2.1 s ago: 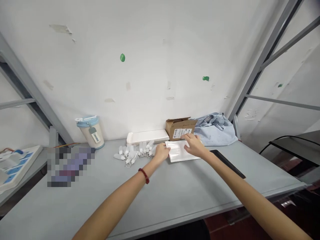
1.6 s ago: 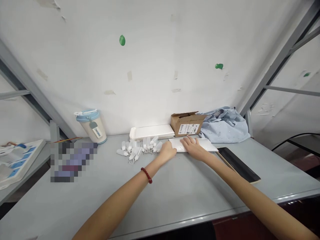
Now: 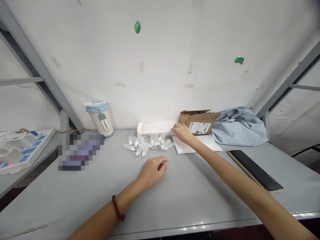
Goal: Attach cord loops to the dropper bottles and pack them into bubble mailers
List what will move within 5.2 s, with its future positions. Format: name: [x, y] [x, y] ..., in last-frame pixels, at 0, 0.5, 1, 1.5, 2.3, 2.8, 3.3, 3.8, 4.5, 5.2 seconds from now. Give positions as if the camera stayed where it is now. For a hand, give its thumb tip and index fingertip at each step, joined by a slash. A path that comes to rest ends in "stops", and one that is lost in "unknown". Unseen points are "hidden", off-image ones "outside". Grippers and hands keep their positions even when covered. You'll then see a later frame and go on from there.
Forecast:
white bubble mailer: [158, 127] [156, 127] [160, 140] [188, 165] [190, 160] stops
small translucent dropper bottle: [145, 151] [145, 151] [145, 151] [145, 151] [145, 151] [153, 154] [156, 161] hidden hidden hidden
small translucent dropper bottle: [138, 152] [138, 152] [138, 152] [138, 152] [138, 152] [138, 152] [138, 152] [138, 152] [145, 149] [157, 164]
left hand: [166, 164]/[171, 165] [158, 151]/[161, 152] [138, 136]/[143, 139] [164, 172]/[164, 175] [140, 149]/[137, 152] [152, 156]/[150, 159] [154, 162]/[156, 160] [161, 163]/[167, 161] [140, 156]/[139, 161] [150, 162]/[148, 167]
right hand: [174, 130]/[173, 130] [175, 127]/[173, 128] [185, 151]/[178, 151] [177, 180]/[167, 155] [181, 166]/[171, 154] [178, 168]/[169, 155] [178, 170]/[167, 156] [177, 172]/[166, 156] [177, 170]/[168, 155] [178, 170]/[168, 158]

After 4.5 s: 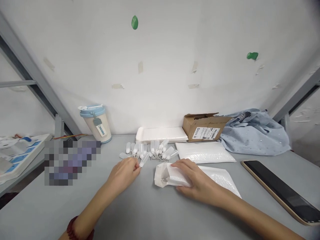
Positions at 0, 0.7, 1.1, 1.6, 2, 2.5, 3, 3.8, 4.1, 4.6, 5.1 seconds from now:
small translucent dropper bottle: [145, 159] [158, 180] hidden hidden hidden hidden hidden hidden hidden hidden hidden
small translucent dropper bottle: [125, 156] [125, 156] [125, 156] [125, 156] [126, 158] [127, 160] [137, 162] [144, 160] [135, 162] stops
small translucent dropper bottle: hidden hidden hidden hidden hidden hidden [149, 167] [148, 178] [148, 178] [153, 177] hidden
left hand: [138, 168]/[137, 173] [149, 176]/[147, 183] [159, 183]/[163, 191] [161, 187]/[165, 197] [141, 157]/[142, 151] [128, 163]/[125, 159] [139, 168]/[136, 167] [149, 162]/[148, 163] [143, 163]/[138, 159] [149, 179]/[149, 183] [162, 183]/[173, 181]
right hand: [182, 187]/[171, 168] [183, 188]/[170, 172] [182, 189]/[169, 176] [182, 188]/[170, 174] [181, 187]/[171, 172] [180, 187]/[171, 172] [180, 187]/[170, 171] [180, 186]/[170, 171] [181, 187]/[171, 172] [180, 188]/[170, 173] [182, 189]/[170, 177]

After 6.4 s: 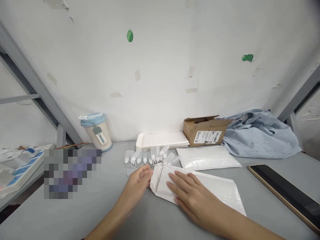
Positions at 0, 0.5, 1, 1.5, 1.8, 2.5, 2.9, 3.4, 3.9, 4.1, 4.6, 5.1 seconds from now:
left hand: [152, 171]/[151, 165] [157, 177]/[152, 187] [160, 176]/[165, 176] [170, 202]/[178, 188] [170, 204]/[178, 194] [155, 184]/[159, 178] [161, 188]/[164, 188] [162, 191]/[164, 185] [162, 192]/[167, 185] [161, 189]/[164, 175] [162, 190]/[166, 174] [160, 180]/[162, 174]
right hand: [177, 198]/[166, 185] [179, 222]/[167, 181] [183, 206]/[171, 174] [182, 212]/[171, 179] [183, 206]/[171, 182] [175, 216]/[168, 199] [178, 205]/[170, 200] [173, 213]/[166, 207] [174, 216]/[162, 207] [175, 215]/[165, 211] [171, 217]/[165, 213] [172, 218]/[167, 216]

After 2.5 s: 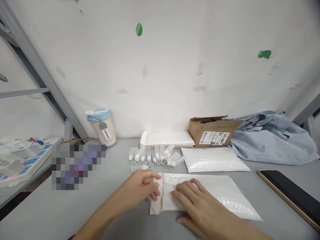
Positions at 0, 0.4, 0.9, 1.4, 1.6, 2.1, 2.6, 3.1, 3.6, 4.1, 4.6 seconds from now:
white bubble mailer: [203, 195] [204, 195] [208, 195] [207, 196] [206, 195] [206, 196] [207, 196] [209, 199] [209, 196] [209, 193] [209, 192]
left hand: [159, 183]/[163, 177] [165, 187]/[168, 188] [166, 190]/[168, 185] [166, 191]/[170, 185] [165, 189]/[168, 175] [166, 189]/[171, 173] [165, 179]/[167, 173] [166, 180]/[167, 174] [165, 184]/[171, 178] [170, 196]/[177, 179] [168, 228]/[176, 195]
right hand: [179, 217]/[173, 199] [182, 206]/[174, 201] [177, 214]/[169, 207] [178, 217]/[166, 207] [179, 216]/[168, 211] [174, 218]/[168, 213] [176, 219]/[171, 217] [173, 218]/[170, 215] [174, 211]/[170, 212] [175, 210]/[172, 209] [176, 213]/[178, 216]

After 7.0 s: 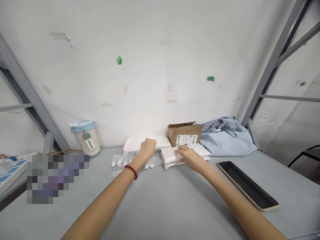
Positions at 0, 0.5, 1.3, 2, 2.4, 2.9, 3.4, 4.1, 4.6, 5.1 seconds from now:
white bubble mailer: [147, 143] [159, 151] [152, 184] [160, 191] [166, 186] [167, 184] [166, 180] [169, 183] stops
small translucent dropper bottle: [118, 173] [118, 173] [118, 173] [118, 173] [118, 173] [118, 173] [122, 171] [136, 169] [142, 174] hidden
left hand: [156, 148]/[154, 143] [151, 157]/[154, 160] [161, 198]/[160, 206] [142, 178]/[142, 184] [146, 186]/[148, 188] [147, 185]/[145, 192] [122, 173]/[129, 171] [138, 170]/[136, 169] [141, 174]/[142, 182] [144, 181]/[150, 186]
right hand: [184, 159]/[177, 156] [176, 165]/[174, 157] [158, 198]/[151, 185] [153, 236]/[147, 177] [162, 209]/[147, 174] [162, 198]/[146, 178] [161, 190]/[149, 173] [158, 194]/[152, 170] [158, 195]/[151, 173] [159, 194]/[151, 173]

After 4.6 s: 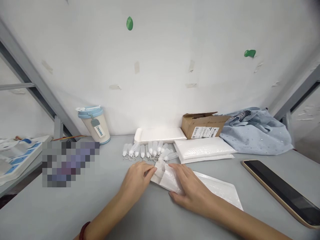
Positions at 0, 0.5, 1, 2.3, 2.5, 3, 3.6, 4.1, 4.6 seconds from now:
white bubble mailer: [197, 186] [198, 186] [199, 186] [199, 186] [200, 187] [201, 186] [201, 184] [201, 185] [204, 189]
small translucent dropper bottle: [126, 149] [126, 149] [126, 150] [160, 177] hidden hidden hidden hidden hidden
small translucent dropper bottle: hidden [155, 147] [155, 147] [155, 147] [155, 147] [154, 152] [162, 168] [163, 174] hidden
left hand: [156, 168]/[157, 176] [160, 176]/[167, 182] [127, 152]/[127, 156] [157, 171]/[164, 175] [155, 164]/[160, 155] [153, 157]/[155, 149] [155, 168]/[156, 169] [159, 176]/[161, 179] [170, 194]/[177, 192]
right hand: [176, 192]/[167, 168] [176, 191]/[167, 168] [178, 190]/[169, 165] [177, 192]/[166, 172] [176, 192]/[166, 172] [177, 192]/[166, 171] [179, 188]/[168, 167] [179, 190]/[167, 169] [182, 196]/[163, 176]

